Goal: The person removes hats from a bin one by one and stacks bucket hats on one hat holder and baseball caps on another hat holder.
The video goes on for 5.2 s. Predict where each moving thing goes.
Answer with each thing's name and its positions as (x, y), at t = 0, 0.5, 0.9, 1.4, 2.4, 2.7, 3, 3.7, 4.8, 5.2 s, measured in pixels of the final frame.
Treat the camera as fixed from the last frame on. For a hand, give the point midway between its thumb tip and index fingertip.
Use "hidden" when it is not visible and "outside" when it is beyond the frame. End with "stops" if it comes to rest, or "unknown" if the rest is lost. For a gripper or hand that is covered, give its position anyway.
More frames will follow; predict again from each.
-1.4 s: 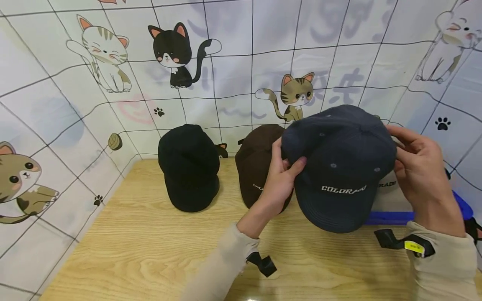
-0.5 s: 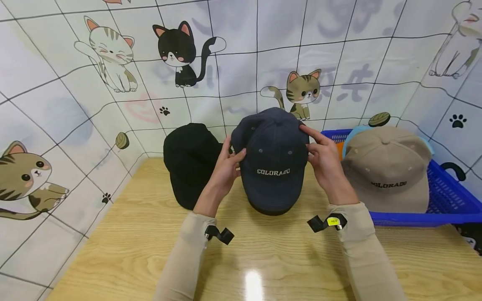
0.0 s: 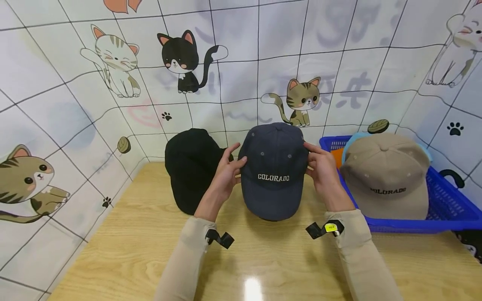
black baseball cap: (192, 169) (192, 169) (192, 169) (192, 169) (192, 169) (195, 171) (194, 170) (193, 165) (197, 159) (203, 158)
left hand: (246, 150) (248, 159) (249, 162) (246, 162) (158, 153) (165, 157) (164, 156) (164, 144) (178, 142) (187, 140)
right hand: (309, 148) (310, 158) (310, 161) (309, 152) (224, 163) (221, 174) (219, 174) (225, 161) (230, 157) (234, 157)

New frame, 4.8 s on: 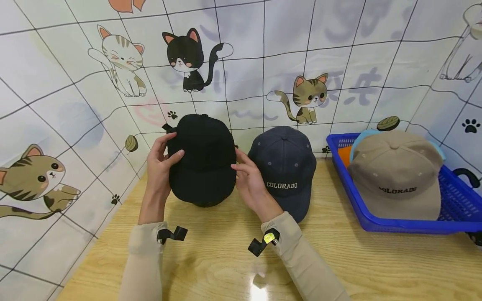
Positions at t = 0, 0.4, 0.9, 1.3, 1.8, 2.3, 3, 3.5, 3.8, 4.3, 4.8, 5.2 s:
black baseball cap: (202, 158) (207, 158) (211, 153) (208, 152) (215, 145) (237, 149) (283, 153) (285, 156) (284, 157) (283, 159) stops
left hand: (183, 141) (192, 139) (187, 138) (184, 139) (187, 142) (199, 133) (251, 136) (256, 137) (255, 136) (255, 136) (256, 142) (255, 149)
right hand: (235, 156) (239, 156) (240, 151) (235, 162) (247, 145) (280, 131) (324, 137) (321, 136) (321, 138) (320, 138) (317, 148) (314, 156)

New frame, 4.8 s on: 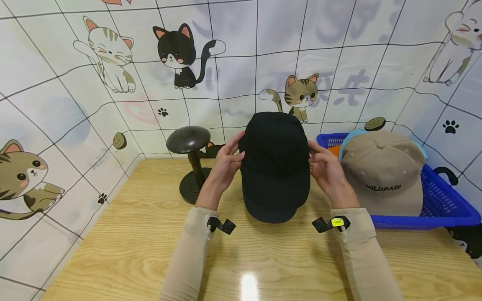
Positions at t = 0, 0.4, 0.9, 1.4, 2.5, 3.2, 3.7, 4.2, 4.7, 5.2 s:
beige Colorado baseball cap: (383, 172) (383, 172) (383, 172) (383, 172) (383, 172) (383, 172) (375, 169) (381, 166) (400, 142) (397, 156)
left hand: (249, 141) (247, 148) (247, 153) (246, 158) (244, 144) (345, 195) (359, 192) (359, 193) (358, 194) (339, 166)
right hand: (308, 147) (305, 154) (305, 159) (305, 161) (319, 153) (381, 146) (387, 148) (397, 141) (440, 108) (425, 111)

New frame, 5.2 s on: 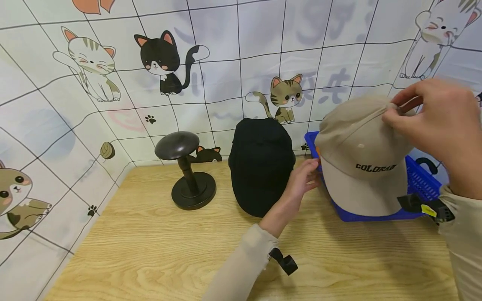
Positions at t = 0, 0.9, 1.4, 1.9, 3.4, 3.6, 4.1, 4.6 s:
beige Colorado baseball cap: (364, 155) (351, 179) (353, 171) (310, 156) (259, 157) stops
left hand: (324, 163) (321, 151) (317, 146) (272, 139) (231, 138) (231, 138) (233, 145) (233, 151)

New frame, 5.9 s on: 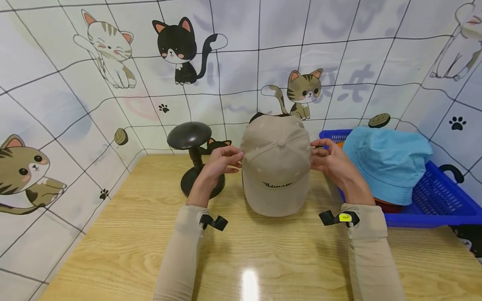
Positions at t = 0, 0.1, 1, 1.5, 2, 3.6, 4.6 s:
left hand: (246, 154) (246, 154) (246, 146) (247, 150) (246, 156) (262, 145) (366, 196)
right hand: (313, 151) (315, 148) (311, 136) (312, 149) (310, 166) (340, 149) (400, 151)

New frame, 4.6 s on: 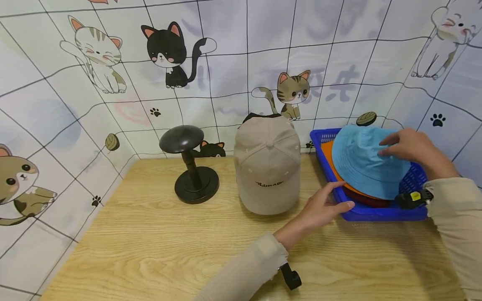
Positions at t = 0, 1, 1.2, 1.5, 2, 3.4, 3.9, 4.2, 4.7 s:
light blue bucket hat: (371, 161) (374, 151) (380, 146) (394, 133) (396, 123) (368, 171) (385, 163) (371, 159) (274, 142)
left hand: (354, 192) (353, 197) (353, 197) (353, 196) (345, 183) (333, 184) (337, 170) (315, 169) (225, 148)
right hand: (385, 148) (408, 124) (416, 113) (428, 93) (422, 77) unknown

